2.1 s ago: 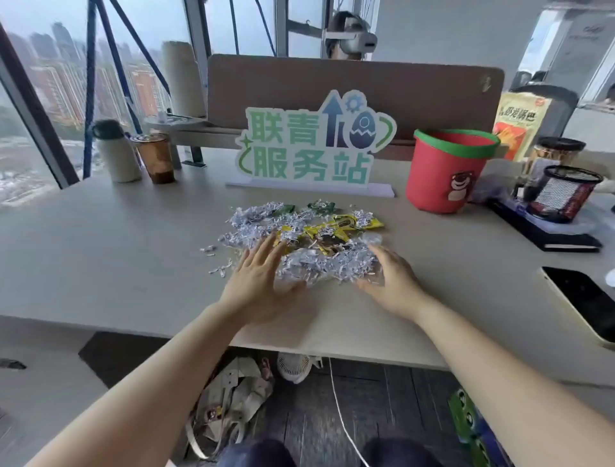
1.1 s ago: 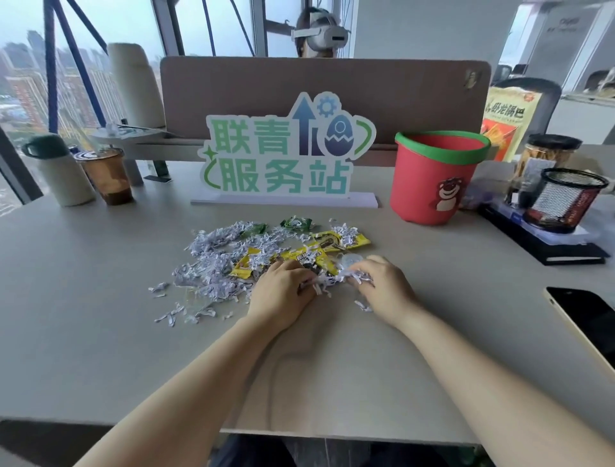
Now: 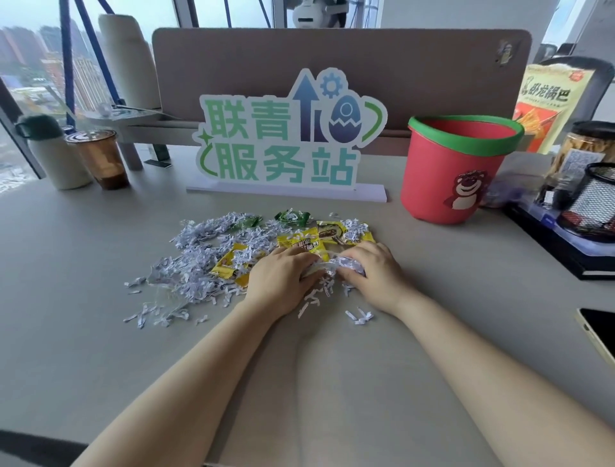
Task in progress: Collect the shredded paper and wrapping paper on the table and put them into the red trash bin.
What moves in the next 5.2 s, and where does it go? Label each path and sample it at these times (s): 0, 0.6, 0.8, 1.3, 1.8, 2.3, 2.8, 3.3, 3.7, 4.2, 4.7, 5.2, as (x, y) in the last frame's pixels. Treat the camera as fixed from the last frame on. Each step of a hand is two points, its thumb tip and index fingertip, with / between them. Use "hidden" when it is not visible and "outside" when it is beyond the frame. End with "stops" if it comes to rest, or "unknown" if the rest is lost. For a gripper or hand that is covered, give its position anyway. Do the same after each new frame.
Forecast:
white shredded paper: (250, 256) (238, 259) (248, 259) (304, 276) (218, 236) (218, 236) (218, 236) (218, 236) (242, 257) (253, 254) (251, 248) (256, 269)
yellow snack wrapper: (304, 242) (316, 227) (326, 203) (421, 118) (459, 114) hidden hidden hidden hidden hidden hidden hidden
yellow snack wrapper: (344, 232) (344, 232) (344, 232) (344, 232) (344, 232) (344, 232) (344, 232) (344, 232) (344, 232) (319, 233) (304, 242) (313, 228)
yellow snack wrapper: (230, 263) (230, 263) (230, 263) (230, 263) (230, 263) (230, 263) (230, 263) (230, 263) (230, 263) (251, 272) (264, 268) (279, 245)
left hand: (323, 269)/(319, 253) (310, 224)/(310, 212) (327, 199)/(325, 185) (428, 94)/(424, 90) (465, 112)/(465, 103) (467, 123)/(464, 104) (455, 133)/(441, 110) (335, 292)/(328, 236) (305, 285)/(298, 249) (280, 283)/(255, 242) (244, 266)/(269, 244) (263, 245)/(279, 223)
right hand: (338, 268)/(342, 256) (369, 248)/(365, 240) (384, 230)/(388, 240) (457, 129)/(449, 143) (475, 117)/(467, 121) (490, 118)/(484, 115) (489, 122)/(489, 112) (381, 287)/(387, 237) (347, 275)/(338, 252) (312, 296)/(303, 243) (313, 258)/(307, 253) (336, 237)/(330, 234)

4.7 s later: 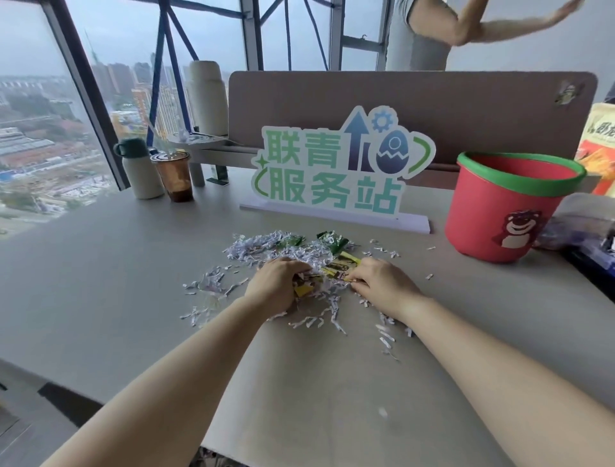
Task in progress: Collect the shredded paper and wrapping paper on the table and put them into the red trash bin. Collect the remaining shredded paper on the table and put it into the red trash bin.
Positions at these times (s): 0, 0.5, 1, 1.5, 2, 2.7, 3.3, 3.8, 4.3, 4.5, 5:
white shredded paper: (293, 265) (297, 285) (296, 290) (296, 290) (296, 290) (296, 290) (296, 290) (296, 290) (297, 292) (300, 286) (295, 276)
yellow snack wrapper: (343, 265) (354, 252) (413, 215) (511, 131) (511, 174) hidden hidden hidden hidden hidden hidden
yellow snack wrapper: (304, 285) (321, 265) (383, 227) (498, 148) (509, 157) hidden hidden hidden hidden hidden hidden
left hand: (286, 281)/(311, 263) (306, 263)/(322, 244) (358, 228)/(385, 209) (476, 146)/(502, 135) (498, 156)/(513, 148) (506, 176)/(498, 145) (412, 352)/(405, 303) (401, 363)/(394, 324) (410, 349)/(384, 290) (424, 339)/(398, 281) (412, 285)/(387, 248)
right hand: (352, 281)/(346, 276) (377, 263)/(370, 260) (448, 228)/(439, 225) (566, 136)/(553, 142) (542, 158)/(533, 160) (560, 169)/(553, 155) (455, 363)/(460, 313) outside/(421, 353) (418, 337)/(446, 285) (432, 322)/(479, 273) (414, 278)/(438, 244)

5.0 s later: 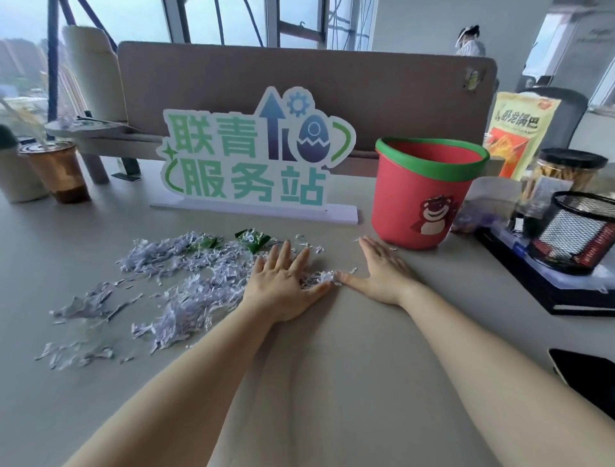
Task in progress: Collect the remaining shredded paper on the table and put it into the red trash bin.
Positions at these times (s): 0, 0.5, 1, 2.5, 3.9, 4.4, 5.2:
white shredded paper: (207, 284) (202, 281) (205, 272) (181, 272) (183, 244) stops
left hand: (332, 282)/(308, 243) (313, 270)/(306, 241) (233, 304)/(210, 263) (275, 255)/(269, 247) (439, 138)/(434, 121) (427, 139)/(422, 136) (326, 291)/(311, 252)
right hand: (336, 274)/(361, 234) (324, 274)/(321, 241) (238, 307)/(261, 250) (308, 255)/(308, 256) (444, 139)/(441, 148) (459, 128)/(448, 133) (369, 277)/(394, 247)

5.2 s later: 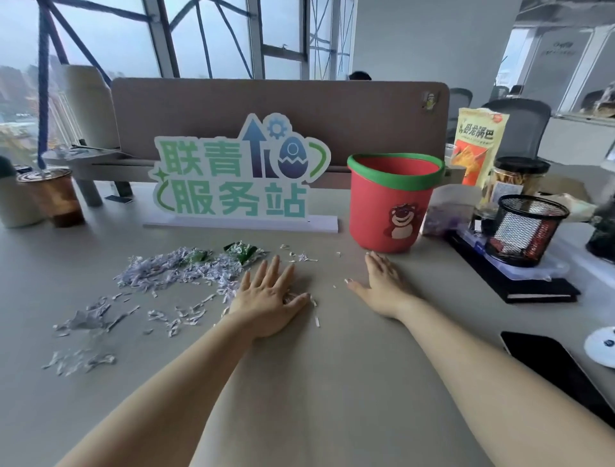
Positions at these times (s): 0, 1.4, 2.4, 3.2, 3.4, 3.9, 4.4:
white shredded paper: (183, 279) (182, 278) (185, 270) (171, 287) (164, 287) (155, 288) (138, 284)
green candy wrapper: (241, 252) (241, 252) (240, 260) (260, 267) (273, 263) (305, 246) (351, 193)
green candy wrapper: (199, 256) (199, 256) (206, 265) (223, 272) (233, 263) (265, 245) (311, 201)
left hand: (308, 295)/(294, 260) (220, 306)/(197, 276) (212, 266)/(209, 250) (219, 277)/(223, 271) (227, 267)/(230, 261) (259, 249)/(262, 243) (304, 200)/(307, 195)
right hand: (347, 280)/(369, 252) (228, 300)/(243, 264) (235, 266)/(233, 254) (267, 273)/(261, 269) (281, 269)/(273, 264) (310, 252)/(304, 246) (354, 199)/(353, 197)

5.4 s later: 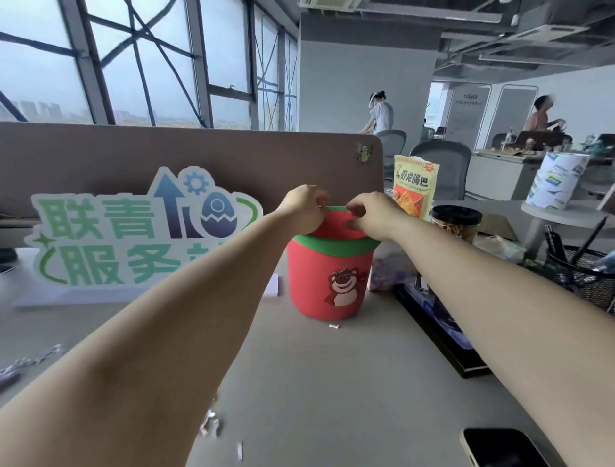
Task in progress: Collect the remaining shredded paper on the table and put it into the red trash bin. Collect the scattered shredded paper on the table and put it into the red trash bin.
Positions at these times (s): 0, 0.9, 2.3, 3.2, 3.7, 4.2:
white shredded paper: (24, 366) (24, 366) (24, 366) (32, 412) (30, 419) (43, 410)
left hand: (320, 205)/(325, 202) (261, 338)/(257, 310) outside/(39, 444) (18, 466)/outside outside outside
right hand: (342, 222)/(345, 207) (330, 326)/(322, 308) outside/(192, 394) (128, 388)/(162, 340) outside/(73, 382) outside/(46, 400)

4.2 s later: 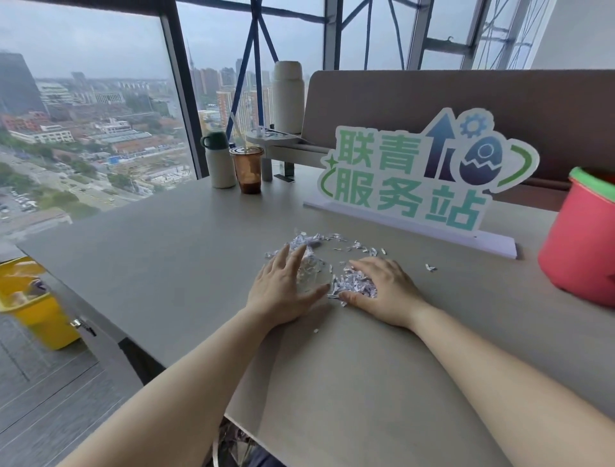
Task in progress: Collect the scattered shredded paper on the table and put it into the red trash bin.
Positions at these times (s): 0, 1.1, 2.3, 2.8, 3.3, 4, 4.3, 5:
white shredded paper: (327, 270) (347, 271) (308, 262) (294, 245) (310, 254) (310, 254) (310, 254) (324, 264)
left hand: (328, 286)/(307, 242) (344, 267)/(349, 247) (556, 264)/(563, 244) outside outside (516, 303)/(504, 267) (430, 341)/(421, 305) (330, 306)/(312, 272)
right hand: (343, 293)/(348, 260) (374, 275)/(374, 272) (585, 288)/(583, 287) outside outside (587, 300)/(590, 284) (486, 368)/(512, 326) (345, 300)/(363, 268)

